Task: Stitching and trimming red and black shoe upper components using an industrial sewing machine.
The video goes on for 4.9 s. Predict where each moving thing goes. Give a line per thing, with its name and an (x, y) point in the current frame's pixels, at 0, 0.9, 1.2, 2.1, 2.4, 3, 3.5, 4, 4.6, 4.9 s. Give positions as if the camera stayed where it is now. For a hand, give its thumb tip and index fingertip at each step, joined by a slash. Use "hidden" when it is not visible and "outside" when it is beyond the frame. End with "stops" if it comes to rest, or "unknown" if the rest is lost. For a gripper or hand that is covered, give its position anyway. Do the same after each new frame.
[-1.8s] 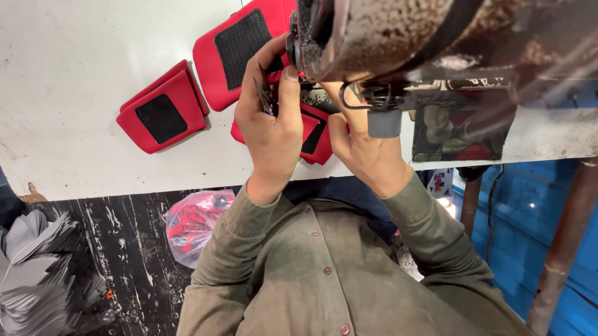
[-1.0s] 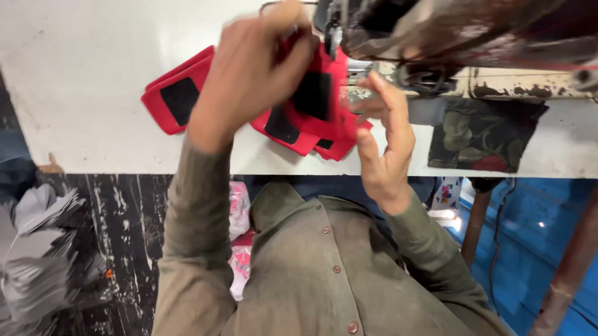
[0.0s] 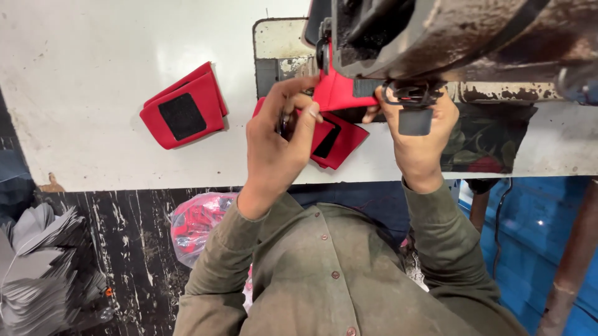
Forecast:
red shoe upper piece with black patch: (350, 89) (324, 14) (322, 19) (283, 17) (279, 12) (268, 87) (276, 107) (284, 104) (287, 72) (286, 51)
thread snips: (285, 124) (289, 83) (285, 65) (277, 77) (273, 68) (257, 137) (285, 160) (295, 156) (302, 130) (298, 108)
left hand: (311, 107)/(311, 82) (315, 61)/(312, 42) (312, 51)/(314, 18) (307, 58)/(306, 47) (302, 47)/(303, 44) (290, 120)/(282, 98) (313, 137)/(306, 116) (314, 135)/(313, 106) (319, 99)/(313, 62) (320, 81)/(314, 47)
right hand: (383, 91)/(392, 87) (429, 77)/(403, 79) (452, 69)/(412, 70) (347, 106)/(330, 66) (349, 107)/(332, 66) (354, 109)/(342, 70) (357, 110)/(335, 65) (363, 110)/(341, 69) (370, 110)/(359, 82) (379, 117)/(383, 95)

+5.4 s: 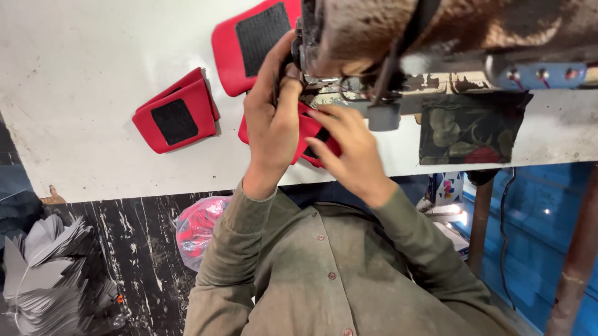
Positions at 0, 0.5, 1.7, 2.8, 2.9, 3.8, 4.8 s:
red shoe upper piece with black patch: (260, 39) (231, 16) (242, 55) hidden hidden hidden hidden
red shoe upper piece with black patch: (280, 131) (280, 131) (257, 150) (230, 62) (230, 59) (233, 50) (259, 60)
thread snips: (278, 91) (253, 73) (271, 189) (252, 108) (254, 104) (260, 89) hidden
left hand: (290, 75)/(290, 38) (272, 51)/(277, 27) (295, 168)/(256, 143) (285, 81)/(276, 72) (286, 78)/(277, 68) (281, 61)/(279, 50) (275, 15)/(283, 8)
right hand: (320, 139)/(321, 111) (340, 132)/(346, 101) (307, 133)/(300, 118) (329, 117)/(307, 76) (330, 116)/(309, 76) (367, 54)/(361, 40) (422, 90)/(411, 87)

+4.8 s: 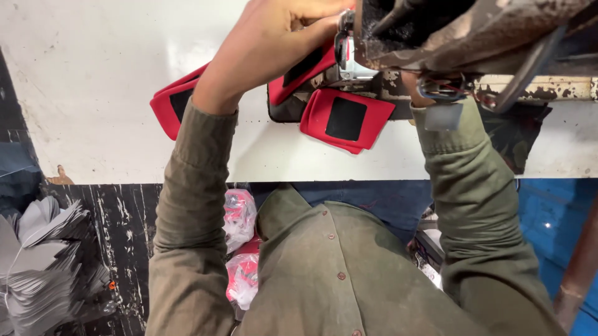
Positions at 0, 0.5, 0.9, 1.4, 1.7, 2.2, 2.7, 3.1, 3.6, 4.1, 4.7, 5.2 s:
red shoe upper piece with black patch: (304, 63) (306, 61) (297, 68) (307, 115) (309, 113) (305, 99) (311, 99) (379, 111) (382, 109) (373, 104) (370, 100) (367, 89)
thread snips: hidden hidden hidden hidden hidden hidden hidden (296, 118) (310, 127) (304, 144) (304, 144) (303, 122)
left hand: (331, 21)/(338, 15) outside/(316, 13) (311, 30)/(292, 8) (310, 98)/(286, 49) (316, 94)/(295, 47) (311, 74)/(292, 40) (311, 72)/(296, 35) (332, 106)/(331, 69) (339, 107)/(331, 72) (333, 127)/(326, 92) (334, 128)/(328, 95) (337, 109)/(331, 75)
right hand: (449, 105)/(437, 102) (417, 28)/(398, 38) (428, 64)/(405, 75) (343, 140)/(334, 126) (343, 139)/(333, 122) (349, 122)/(337, 112) (393, 97)/(378, 81) (444, 107)/(443, 99) (408, 114)/(406, 118) (388, 115)/(408, 93) (379, 117)/(397, 86) (382, 99)/(386, 95)

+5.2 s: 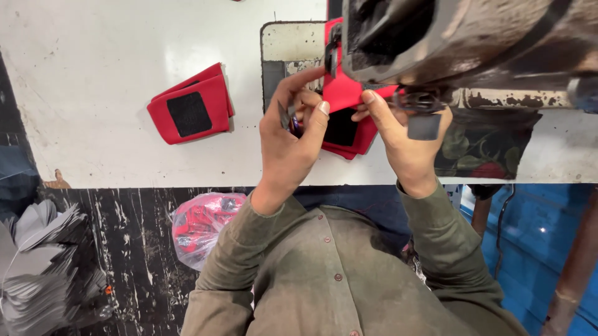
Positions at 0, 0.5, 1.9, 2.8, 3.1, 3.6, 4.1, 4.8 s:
red shoe upper piece with black patch: (353, 86) (332, 8) (297, 14) (302, 17) (281, 96) (285, 111) (284, 87) (282, 53)
thread snips: (291, 119) (288, 73) (282, 64) (239, 33) (282, 146) (299, 161) (295, 140) (299, 104)
left hand: (324, 106)/(318, 72) (320, 71)/(322, 33) (312, 47)/(316, 30) (276, 28)/(281, 9) (310, 125)/(307, 103) (322, 136)/(317, 109) (320, 116)/(315, 85) (325, 78)/(322, 51)
right hand: (369, 95)/(372, 92) (392, 78)/(402, 72) (383, 85)/(379, 61) (362, 106)/(347, 72) (362, 107)/(351, 71) (365, 111)/(346, 70) (368, 114)/(348, 74) (370, 114)/(353, 73)

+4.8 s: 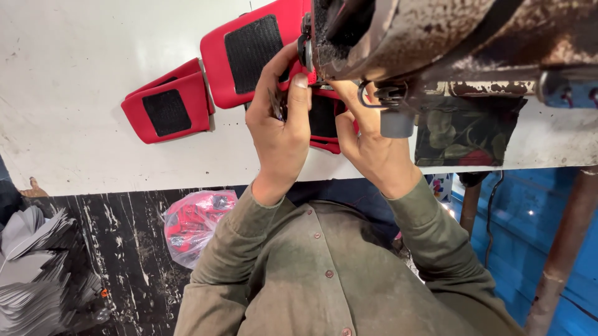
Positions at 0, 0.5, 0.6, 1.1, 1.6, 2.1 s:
red shoe upper piece with black patch: (257, 52) (271, 44) (295, 41) (286, 72) (334, 111) (349, 102)
thread snips: (278, 105) (274, 111) (259, 107) (287, 20) (250, 103) (272, 152)
left hand: (303, 77)/(298, 49) (294, 76)/(286, 34) (283, 75)/(274, 36) (292, 17)/(297, 14) (275, 98)/(273, 90) (299, 132)/(296, 103)
right hand: (353, 112)/(332, 71) (344, 119)/(343, 75) (343, 122)/(354, 74) (335, 128)/(350, 85) (360, 120)/(374, 129) (369, 115)/(382, 86)

